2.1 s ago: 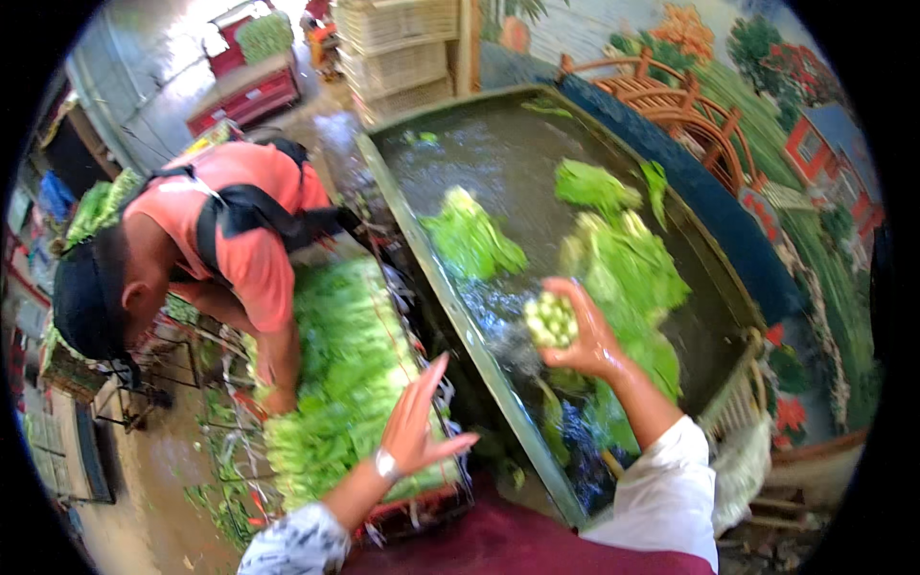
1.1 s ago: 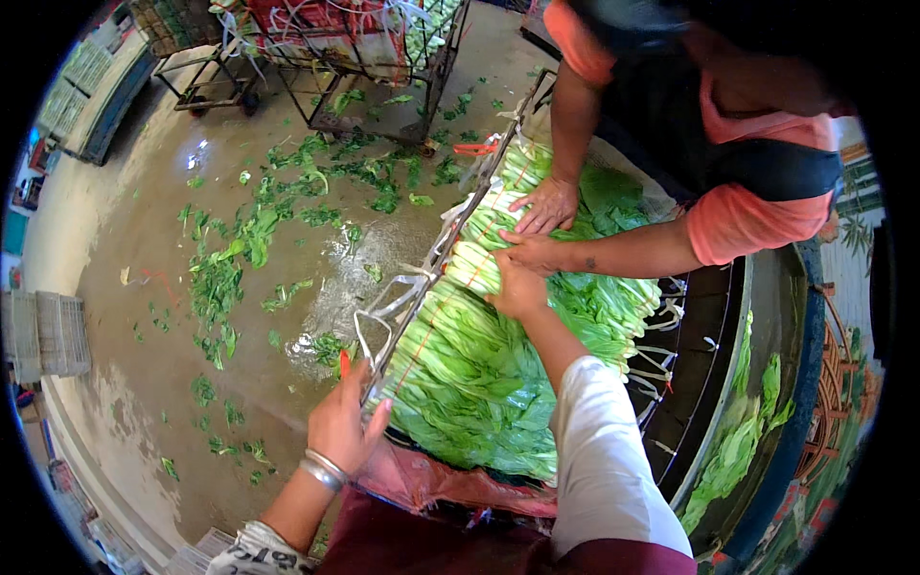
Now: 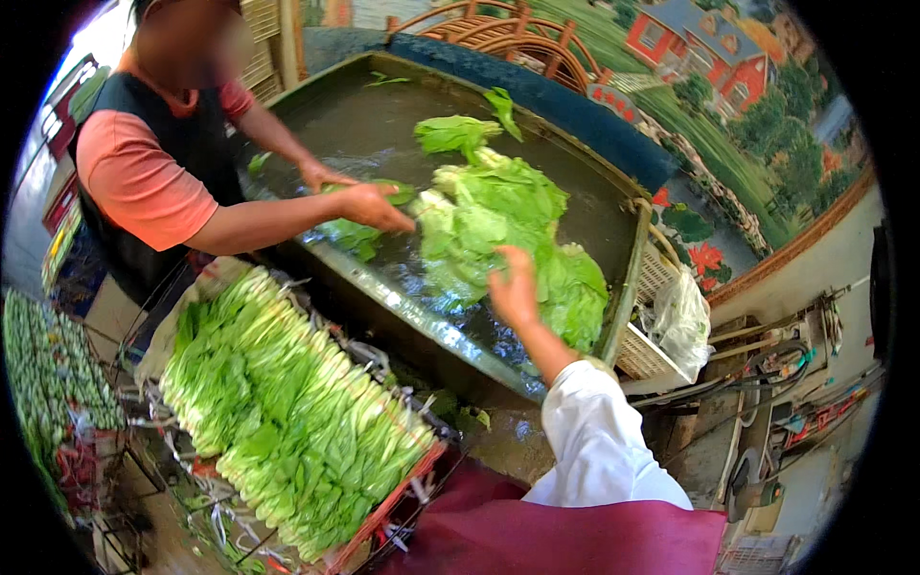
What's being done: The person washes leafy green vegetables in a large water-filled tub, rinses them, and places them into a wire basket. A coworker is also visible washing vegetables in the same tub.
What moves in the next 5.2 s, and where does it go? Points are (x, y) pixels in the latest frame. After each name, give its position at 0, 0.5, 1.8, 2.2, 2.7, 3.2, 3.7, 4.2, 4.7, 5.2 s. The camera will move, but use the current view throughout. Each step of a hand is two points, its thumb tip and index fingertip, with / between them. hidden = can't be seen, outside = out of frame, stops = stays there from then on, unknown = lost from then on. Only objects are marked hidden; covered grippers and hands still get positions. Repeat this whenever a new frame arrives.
bundle of leafy greens with red band: hidden (534, 349) (425, 411) (351, 482) (313, 571) outside (226, 493) (319, 491) (308, 487) (308, 487)
bundle of leafy greens with red band: hidden hidden (470, 243) (480, 221) (480, 279) (478, 281) (294, 384) (347, 447) stops
loose green leaf: hidden hidden hidden (441, 320) (464, 406) (464, 406) hidden hidden hidden hidden
left hand: outside (285, 564)/(253, 541) (437, 434)/(319, 418) (294, 537)/(232, 475) outside outside (264, 520)/(265, 504) (370, 526)/(378, 520) (373, 520)/(380, 493) (369, 502)/(366, 477)
right hand: (494, 275)/(502, 254) (544, 286)/(544, 298) (450, 190)/(453, 190) (425, 283)/(433, 288) (453, 211)/(461, 197) (444, 267)/(429, 225) (336, 440)/(297, 456) (392, 507)/(388, 510) (402, 408)/(386, 401) (411, 288)/(419, 265)

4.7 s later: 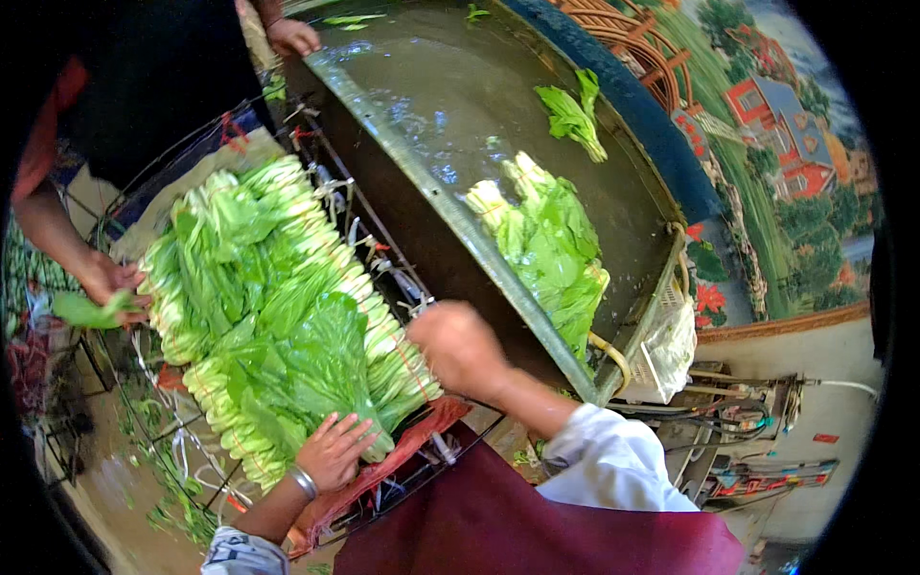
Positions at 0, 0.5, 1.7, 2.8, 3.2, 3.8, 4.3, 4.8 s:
bundle of leafy greens with red band: (517, 244) (484, 236) (231, 334) (229, 352) (234, 343) (245, 331) (245, 331) hidden
bundle of leafy greens with red band: (563, 237) (563, 237) (563, 237) (563, 237) (563, 237) (563, 237) (559, 272) (529, 284)
left hand: (359, 464)/(374, 436) (359, 443)/(360, 415) (193, 350)/(196, 325) (234, 380)/(223, 373) (223, 383)/(202, 367) (221, 356)/(189, 344) (244, 383)/(215, 360) (538, 222)/(541, 202)
right hand: (438, 353)/(425, 342) (456, 224)/(466, 203) (212, 354)/(189, 311) (211, 369)/(206, 352) (212, 363)/(205, 347) (226, 366)/(218, 347) (585, 267)/(614, 267) (549, 274)/(538, 285)

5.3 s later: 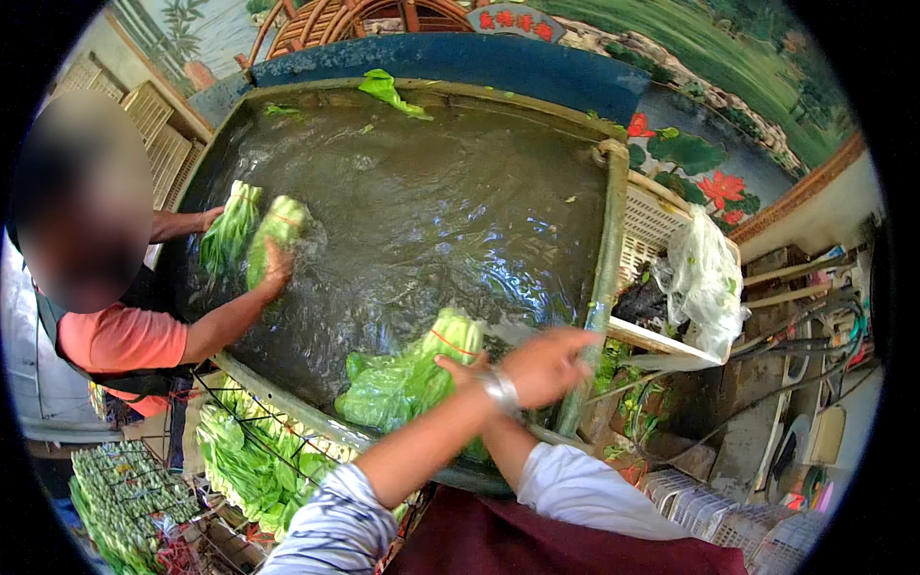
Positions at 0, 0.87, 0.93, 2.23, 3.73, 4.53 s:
bundle of leafy greens with red band: (417, 374) (354, 382) (358, 386) (290, 551) (326, 502) hidden
single leafy stalk: (390, 93) (361, 109) (386, 109) hidden hidden hidden
left hand: (563, 366)/(580, 339) (389, 406)/(350, 370) (391, 416)/(356, 381) (275, 552)/(255, 534) (335, 506)/(313, 500) (500, 521)/(499, 490)
right hand: (436, 358)/(464, 348) (385, 155)/(389, 138) (401, 140)/(405, 131) outside/(270, 516) (332, 545)/(322, 528) (716, 454)/(720, 444)

